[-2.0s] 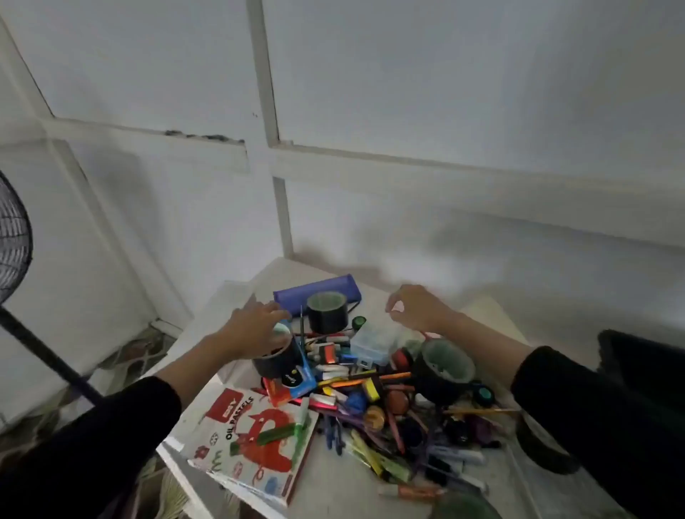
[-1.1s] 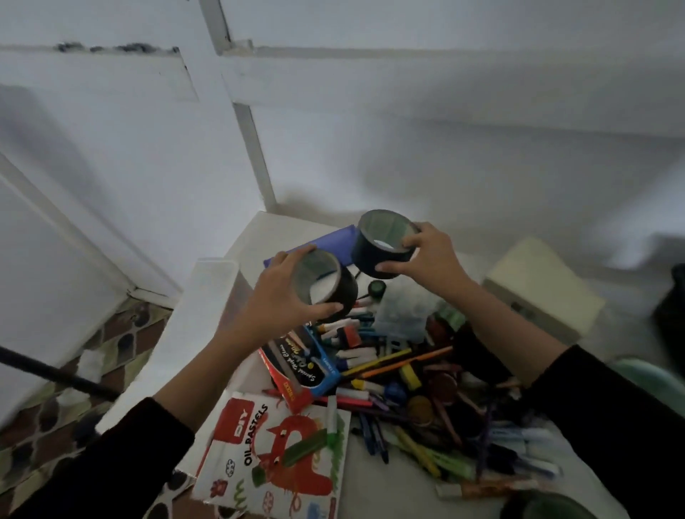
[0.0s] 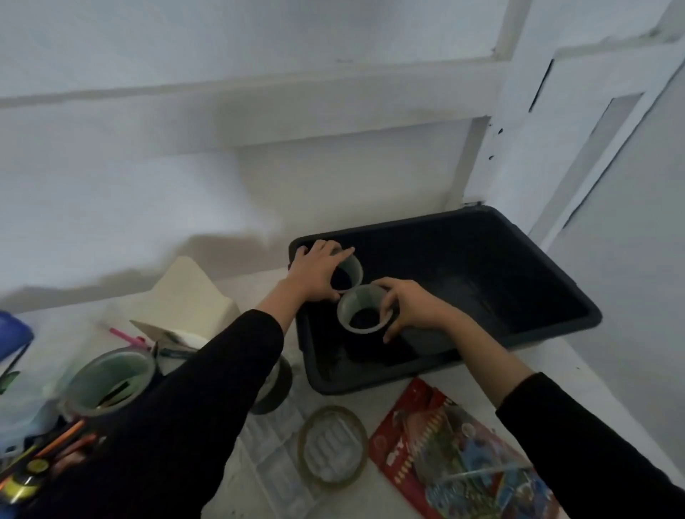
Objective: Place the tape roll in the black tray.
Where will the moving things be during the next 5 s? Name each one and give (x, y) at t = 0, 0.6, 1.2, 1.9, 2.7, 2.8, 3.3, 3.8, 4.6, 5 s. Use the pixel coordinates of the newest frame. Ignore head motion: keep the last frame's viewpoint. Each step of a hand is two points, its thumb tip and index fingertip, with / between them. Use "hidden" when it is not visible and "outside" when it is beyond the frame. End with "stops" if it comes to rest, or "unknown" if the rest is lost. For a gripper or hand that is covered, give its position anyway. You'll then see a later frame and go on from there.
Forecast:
black tape roll: (365, 311) (343, 315) stops
black tape roll: (111, 387) (111, 387) (111, 387) (122, 386) (187, 324) (226, 302) (385, 239) (388, 265) (378, 265) (378, 265)
black tape roll: (272, 385) (272, 385) (272, 385) (257, 360) (307, 292) (337, 277) (413, 295) (398, 316) (399, 307) (403, 306)
left hand: (341, 296)/(352, 244) (308, 291)/(329, 249) (302, 301)/(304, 272) (151, 392)/(113, 343) (224, 330)/(179, 280) (259, 312)/(219, 261) (405, 258)/(378, 216) (386, 289)/(386, 243) (309, 303)/(331, 273) (214, 441)/(234, 404)
right hand: (383, 343)/(382, 326) (365, 332)/(358, 315) (367, 297)/(364, 294) (226, 405)/(247, 365) (274, 320)/(295, 312) (309, 299)/(326, 292) (411, 320)/(413, 296) (414, 345)/(410, 313) (412, 320)/(408, 291) (332, 428)/(331, 417)

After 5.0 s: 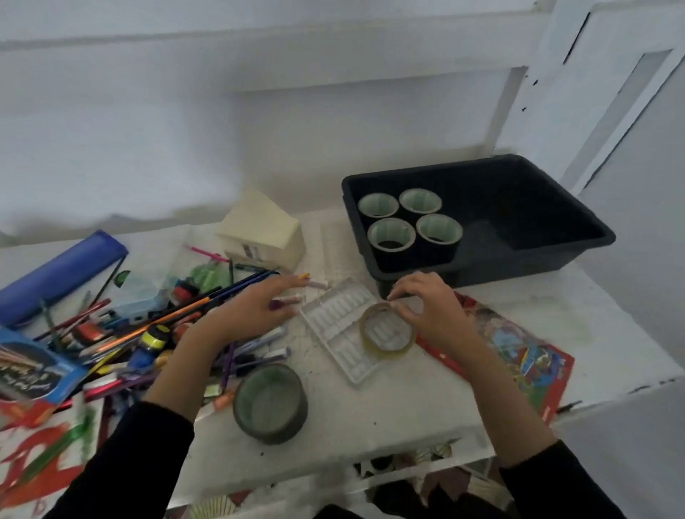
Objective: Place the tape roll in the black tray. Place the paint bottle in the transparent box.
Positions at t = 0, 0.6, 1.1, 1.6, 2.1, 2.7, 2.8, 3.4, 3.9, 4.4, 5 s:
black tape roll: (271, 402) (278, 400) (287, 356) (371, 227) (469, 184) (460, 201) (462, 199) (458, 196) stops
clear yellowish tape roll: (386, 330) (380, 331) (358, 319) (461, 220) (479, 240) stops
transparent plastic box: (152, 276) (152, 276) (152, 276) (152, 276) (152, 276) (152, 276) (152, 276) (152, 276) (152, 276) (152, 276) (122, 244)
left hand: (302, 309)/(316, 284) (280, 425)/(305, 355) (286, 377)/(299, 317) (387, 240)/(374, 182) (488, 196)/(474, 157) (474, 210)/(471, 181) (476, 207)/(470, 179) (365, 210)/(370, 190) (91, 375)/(93, 350) (153, 298)/(111, 274) (106, 274)/(90, 260)
right hand: (391, 308)/(390, 301) (365, 345)/(374, 318) (343, 344)/(349, 311) (445, 238)/(455, 204) (478, 256)/(478, 234) (475, 254)/(474, 229) (475, 254)/(473, 231) (397, 221)/(400, 222) (220, 374)/(217, 354) (224, 375)/(228, 355) (225, 370)/(224, 351)

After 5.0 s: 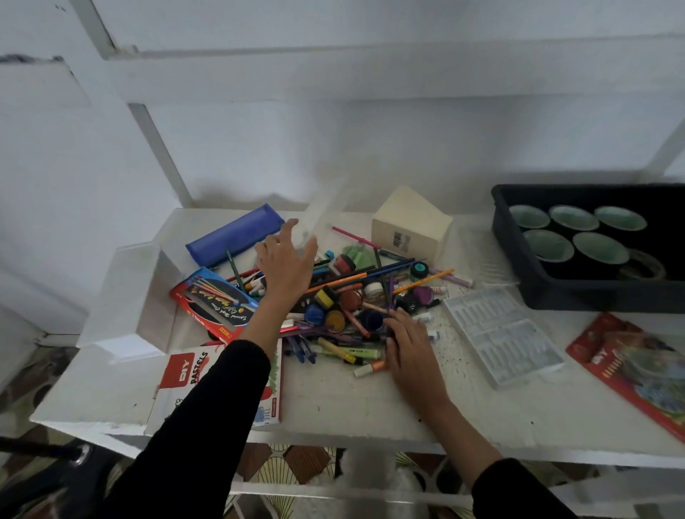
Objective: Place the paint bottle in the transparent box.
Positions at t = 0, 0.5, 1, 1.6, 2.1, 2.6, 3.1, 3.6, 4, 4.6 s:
transparent plastic box: (317, 214) (325, 300) (338, 400) (350, 400) stops
dark blue paint bottle: (370, 320) (370, 320) (370, 320) (370, 320) (379, 317) (291, 393) (288, 402) stops
black paint bottle: (406, 302) (406, 302) (406, 302) (406, 302) (406, 302) (406, 302) (406, 302) (404, 301) (401, 301) (302, 374)
left hand: (308, 235)/(293, 222) (269, 297)/(293, 307) (296, 361)/(300, 352) (304, 425)/(304, 360) (301, 419)/(297, 356) (300, 420)/(297, 357) (299, 420)/(297, 356) (299, 417)/(297, 357) (299, 417)/(298, 355) (301, 418)/(296, 350)
right hand: (390, 337)/(384, 321) (360, 344)/(356, 289) (384, 426)/(355, 353) (366, 331)/(365, 303) (368, 319)/(369, 305) (296, 404)/(294, 384) (297, 404)/(291, 400) (402, 311)/(396, 291) (398, 313)/(400, 290) (311, 380)/(290, 359)

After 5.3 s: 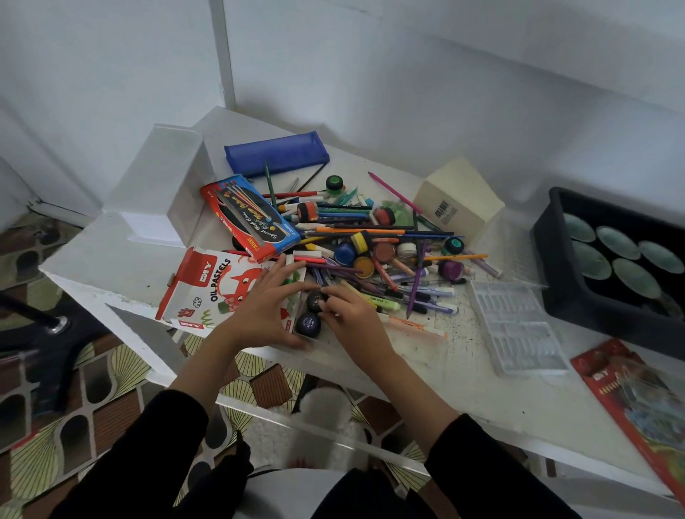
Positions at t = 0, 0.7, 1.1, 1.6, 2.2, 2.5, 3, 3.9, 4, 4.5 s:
purple paint bottle: (452, 271) (450, 268) (431, 266) (336, 332) stops
ochre paint bottle: (363, 268) (363, 268) (363, 268) (363, 268) (363, 268) (363, 268) (364, 265) (366, 298) (360, 301) (347, 311)
right hand: (324, 313)/(324, 312) (443, 275)/(465, 261) (412, 272)/(431, 251) (331, 335)/(329, 322) (442, 263)/(437, 262) (383, 260)/(389, 252) (371, 256)/(370, 251) (348, 308)/(351, 286) (346, 308)/(342, 293) (348, 285)/(346, 278)

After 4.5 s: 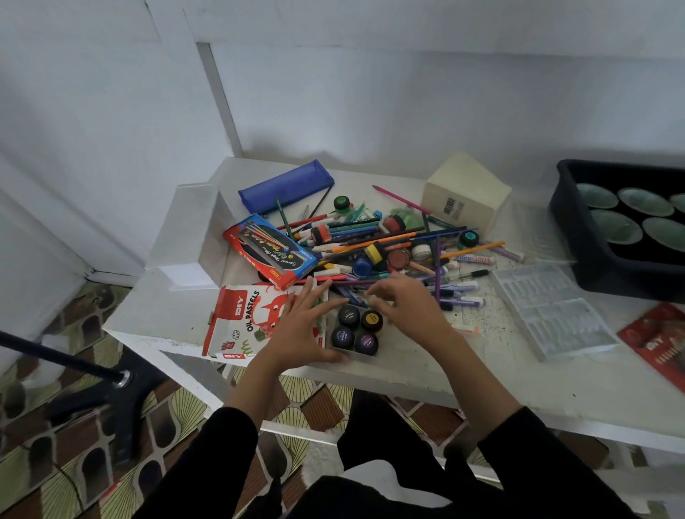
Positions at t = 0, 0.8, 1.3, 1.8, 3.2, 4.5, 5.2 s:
yellow paint bottle: (375, 254) (393, 298) (390, 349) stops
blue paint bottle: (362, 266) (362, 266) (362, 266) (365, 268) (398, 326) stops
brown paint bottle: (398, 259) (398, 259) (398, 259) (398, 259) (398, 259) (416, 293) (419, 331)
right hand: (368, 296)/(366, 290) (385, 303)/(384, 289) (384, 346)/(381, 337) (368, 262)/(372, 259) (414, 332)/(395, 313) (403, 304)/(401, 281) (410, 346)/(402, 313)

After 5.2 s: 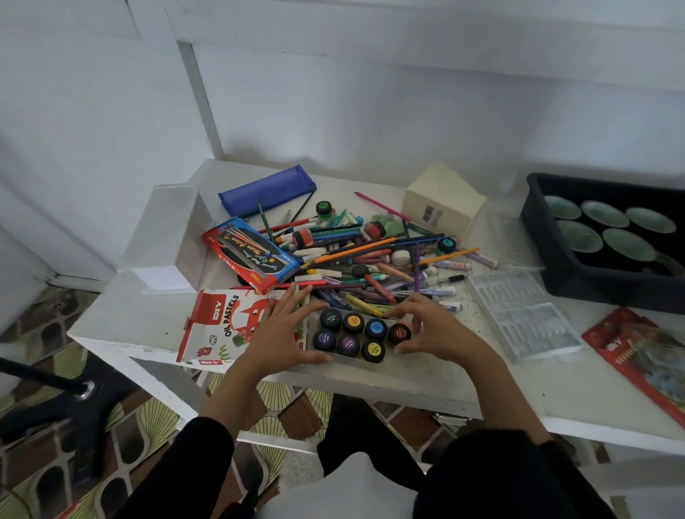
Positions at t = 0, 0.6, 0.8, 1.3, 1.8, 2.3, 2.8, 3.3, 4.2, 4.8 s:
white paint bottle: (401, 258) (400, 257) (403, 257) (399, 355) stops
teal green paint bottle: (446, 245) (446, 245) (446, 245) (446, 245) (446, 245) (446, 245) (446, 245) (444, 245) (422, 335) (421, 338)
right hand: (389, 349)/(383, 317) (387, 260)/(403, 243) (398, 260)/(410, 248) (403, 361)/(394, 344) (387, 360)/(390, 340) (386, 358)/(393, 344) (403, 335)/(401, 333) (445, 248)/(447, 241) (420, 344)/(418, 326) (418, 352)/(418, 326)

